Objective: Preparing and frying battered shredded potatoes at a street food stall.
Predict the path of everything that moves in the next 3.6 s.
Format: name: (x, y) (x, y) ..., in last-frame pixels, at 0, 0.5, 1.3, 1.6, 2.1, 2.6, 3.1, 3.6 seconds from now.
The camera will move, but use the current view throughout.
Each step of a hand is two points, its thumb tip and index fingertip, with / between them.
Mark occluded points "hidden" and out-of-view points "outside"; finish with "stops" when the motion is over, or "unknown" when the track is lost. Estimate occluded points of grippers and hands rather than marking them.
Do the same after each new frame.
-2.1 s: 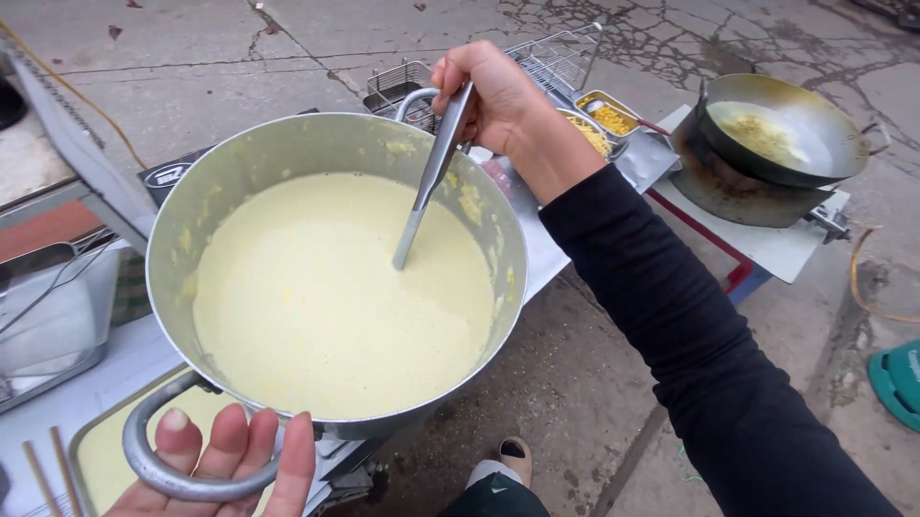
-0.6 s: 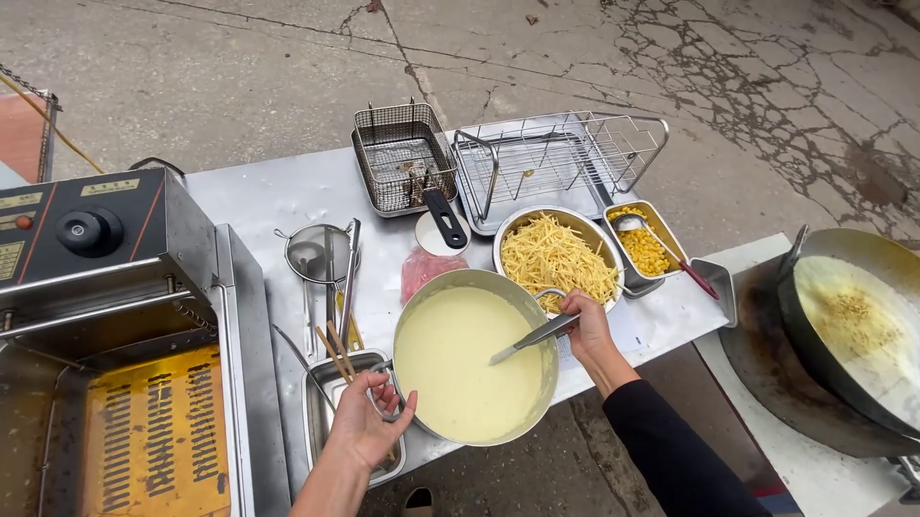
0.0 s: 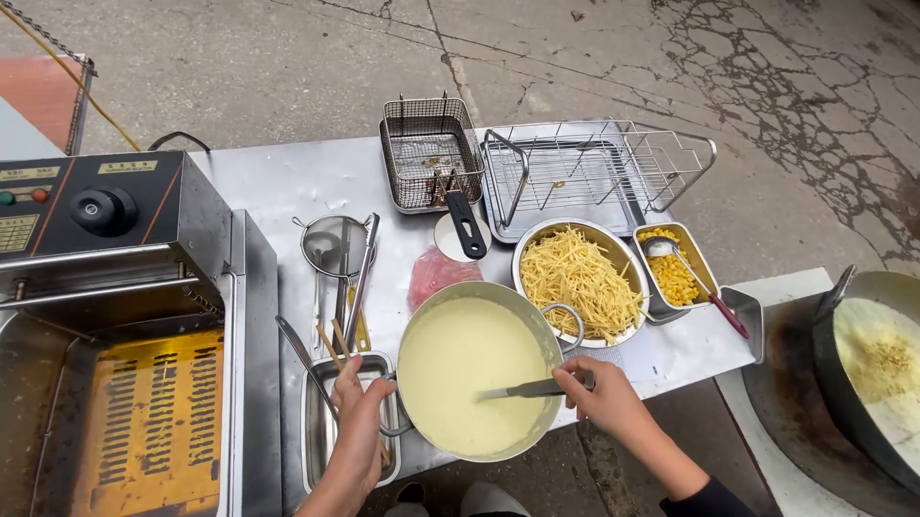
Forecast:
batter ladle with dark handle: (535, 388) (548, 402) hidden hidden hidden (566, 404) stops
pink plastic bag: (440, 273) (440, 277) (600, 311) outside outside hidden hidden hidden
slotted metal serving tongs: (306, 366) (306, 366) (306, 366) (306, 366) (306, 366) (306, 366) (306, 366) (322, 390)
left hand: (388, 383)/(361, 353) (442, 267)/(397, 252) (540, 297)/(570, 314) outside outside outside (445, 493)/(427, 490) (337, 338)/(286, 347)
right hand: (557, 369)/(556, 377) (585, 426)/(574, 398) (661, 399)/(691, 318) outside outside outside (623, 383)/(612, 376) (552, 344)/(537, 334)

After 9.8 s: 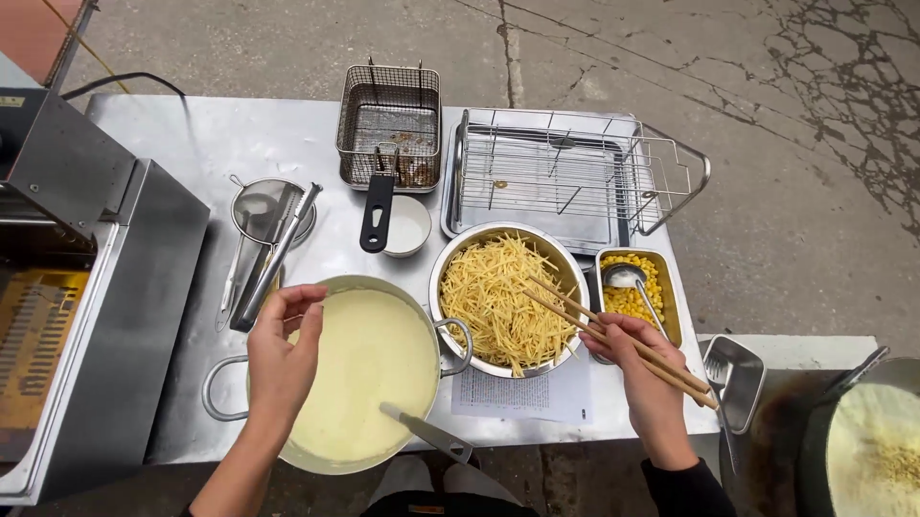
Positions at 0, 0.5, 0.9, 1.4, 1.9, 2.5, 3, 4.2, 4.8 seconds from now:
batter ladle with dark handle: (425, 431) (425, 431) (425, 431) (425, 431) (425, 431) (425, 431) (425, 431) (425, 431) (397, 358)
pair of wooden chopsticks: (621, 342) (620, 331) (600, 330) (656, 312) (682, 301) (618, 324) (655, 302) (536, 371) (541, 357)
small white patterned bowl: (401, 225) (407, 218) (395, 220) (453, 218) (519, 244) (470, 242) (498, 259) (394, 253) (201, 340)
portion of shredded potatoes: hidden hidden hidden (541, 255) (499, 252) (465, 258) (489, 268) (396, 268) (215, 352)
left hand: (318, 311)/(325, 300) (393, 270)/(407, 264) (383, 260)/(401, 265) (432, 232)/(411, 225) (485, 231)/(479, 219) (444, 233)/(426, 224) (463, 240)/(453, 232) (352, 259)/(351, 249) (141, 377)/(149, 349)
right hand: (608, 327)/(598, 319) (612, 321)/(596, 313) (599, 312)/(573, 321) (698, 288)/(643, 303) (687, 269)/(631, 287) (617, 290)/(594, 309) (657, 266)/(631, 286) (476, 370)/(484, 362) (477, 383)/(456, 355)

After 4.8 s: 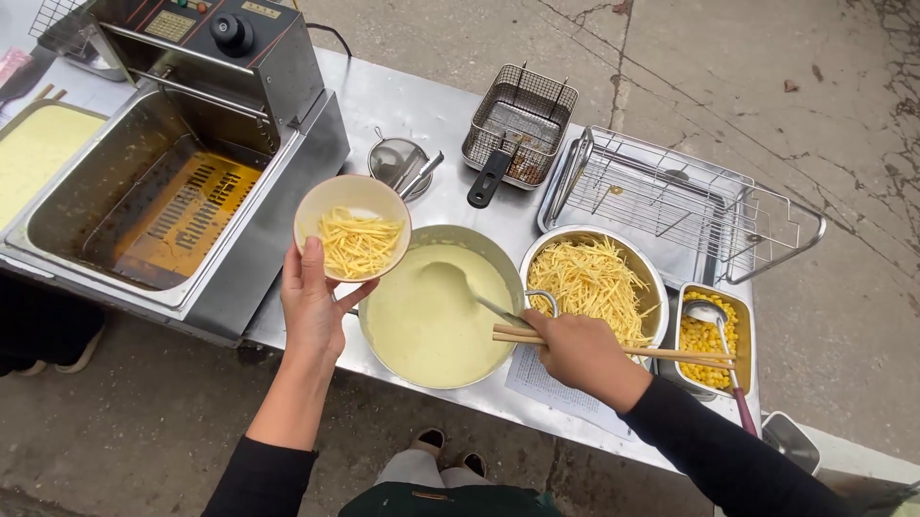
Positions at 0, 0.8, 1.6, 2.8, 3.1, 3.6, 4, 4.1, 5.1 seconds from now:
batter ladle with dark handle: (486, 303) (493, 316) (507, 273) (522, 260) (497, 323) (640, 368) hidden hidden hidden
pair of wooden chopsticks: (611, 346) (541, 348) (626, 388) (678, 356) (623, 359) outside outside outside outside
small white patterned bowl: (352, 227) (374, 238) (413, 264) (351, 249) (400, 230) (876, 413) outside outside outside
portion of shredded potatoes: (356, 241) (372, 250) (413, 274) (350, 261) (401, 240) (847, 423) outside outside outside
left hand: (311, 235)/(308, 224) (344, 248)/(329, 235) (376, 260)/(380, 256) (320, 255)/(304, 250) (356, 224)/(359, 217) (849, 363)/(823, 345) outside outside outside
right hand: (545, 351)/(529, 324) (548, 372)/(535, 336) (595, 380)/(582, 323) (606, 345)/(590, 297) (584, 352)/(569, 338) outside outside outside outside

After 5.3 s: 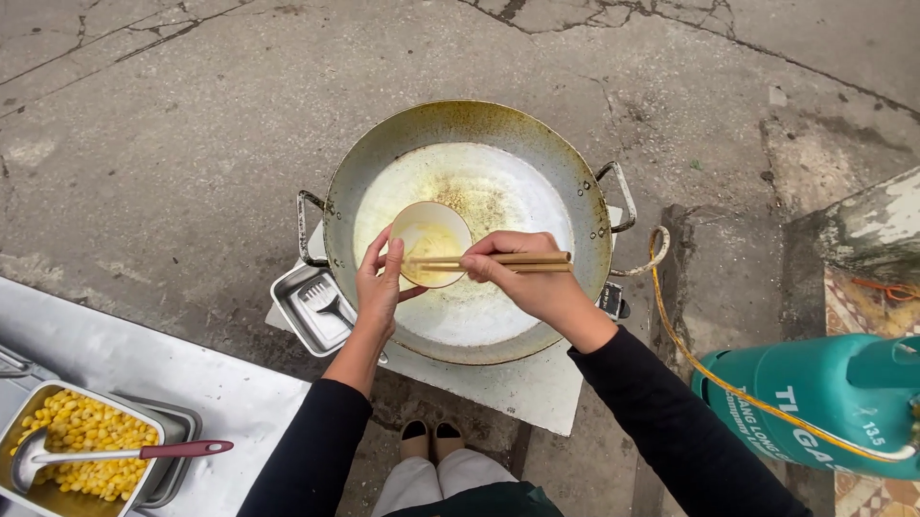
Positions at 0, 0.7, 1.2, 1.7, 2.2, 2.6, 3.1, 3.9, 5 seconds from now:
pair of wooden chopsticks: (489, 263) (504, 266) (523, 258) (504, 240) (466, 252) (451, 286) (468, 283) (469, 271) (472, 276)
small white patterned bowl: (430, 244) (449, 250) (460, 249) (442, 248) (430, 245) (416, 253) (417, 252) (429, 258) (425, 251)
portion of shredded potatoes: (430, 256) (444, 261) (455, 262) (440, 261) (432, 257) (415, 266) (419, 262) (432, 275) (437, 283)
left hand: (399, 238)/(391, 226) (423, 242)/(411, 231) (430, 237)/(415, 227) (416, 240)/(400, 228) (399, 239)/(386, 227) (385, 250)/(374, 239) (382, 250)/(376, 238) (432, 275)/(406, 232) (426, 281)/(420, 231)
right hand: (466, 257)/(466, 261) (481, 264)/(480, 267) (505, 243)/(501, 251) (479, 225)/(481, 238) (438, 256)/(443, 264) (433, 289)/(433, 289) (450, 278)/(447, 278) (462, 258)/(458, 260) (465, 262)/(459, 267)

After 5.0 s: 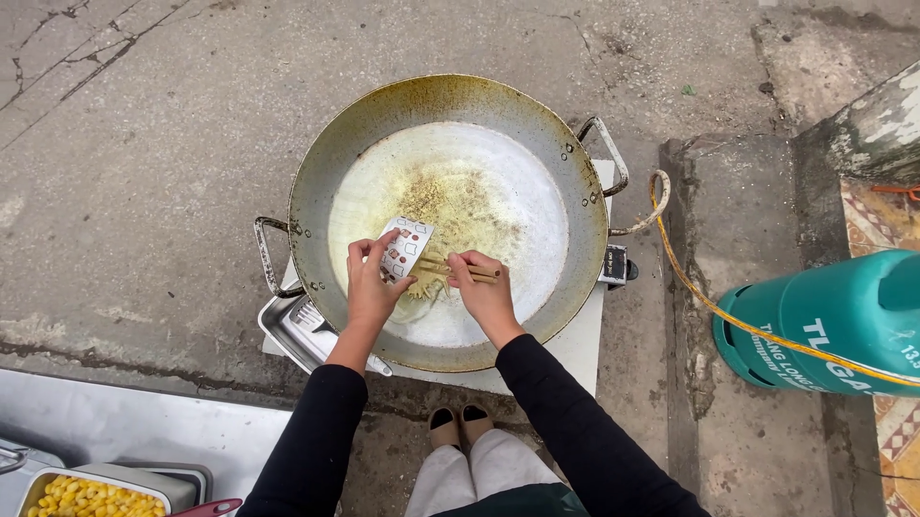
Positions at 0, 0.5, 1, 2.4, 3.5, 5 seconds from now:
pair of wooden chopsticks: (457, 270) (458, 263) (440, 263) (438, 256) (442, 242) (431, 277)
small white patterned bowl: (404, 250) (400, 248) (385, 238) (366, 235) (362, 231) (358, 234)
portion of shredded potatoes: (423, 281) (422, 276) (408, 269) stops
left hand: (412, 281)/(395, 230) (406, 284)/(391, 231) (390, 278)/(378, 223) (381, 269)/(357, 217) (377, 263)/(351, 213) (370, 267)/(343, 219)
right hand: (447, 256)/(442, 263) (445, 248)/(437, 254) (432, 254)/(428, 260) (430, 244)/(424, 251) (434, 234)/(427, 240) (422, 270)/(418, 275)

